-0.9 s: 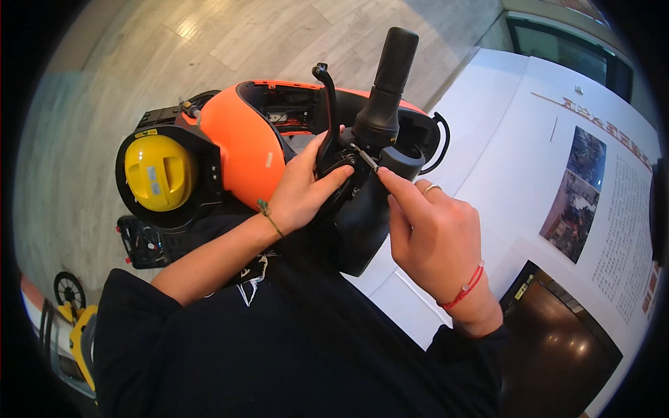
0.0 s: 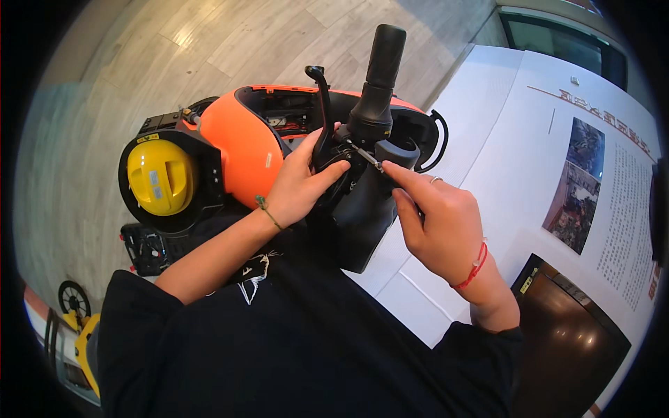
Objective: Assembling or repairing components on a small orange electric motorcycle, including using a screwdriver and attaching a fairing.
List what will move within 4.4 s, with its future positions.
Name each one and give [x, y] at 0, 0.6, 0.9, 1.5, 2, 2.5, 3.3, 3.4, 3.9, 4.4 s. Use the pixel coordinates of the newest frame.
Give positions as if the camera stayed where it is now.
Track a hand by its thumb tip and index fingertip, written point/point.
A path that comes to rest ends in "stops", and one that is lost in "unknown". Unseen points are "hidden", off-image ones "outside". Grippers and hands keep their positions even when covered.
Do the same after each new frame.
black screwdriver with metal bit: [385, 172] [335, 192] [261, 155] [296, 147] [300, 142] [277, 145] [175, 227] [145, 228] [40, 187] [57, 92]
left hand: [346, 165]/[339, 126] [322, 180]/[335, 164] [267, 137]/[286, 139] [316, 139]/[324, 137] [318, 128]/[326, 129] [279, 130]/[290, 131] [165, 217]/[174, 210] [132, 217]/[141, 210] [29, 177]/[38, 173] unknown
right hand: [405, 195]/[397, 172] [349, 221]/[356, 192] [369, 173]/[376, 164] [365, 145]/[367, 140] [364, 144]/[364, 136] [392, 170]/[419, 140] [207, 262]/[206, 242] [176, 261]/[174, 241] [52, 221]/[57, 200] [57, 127]/[66, 112]

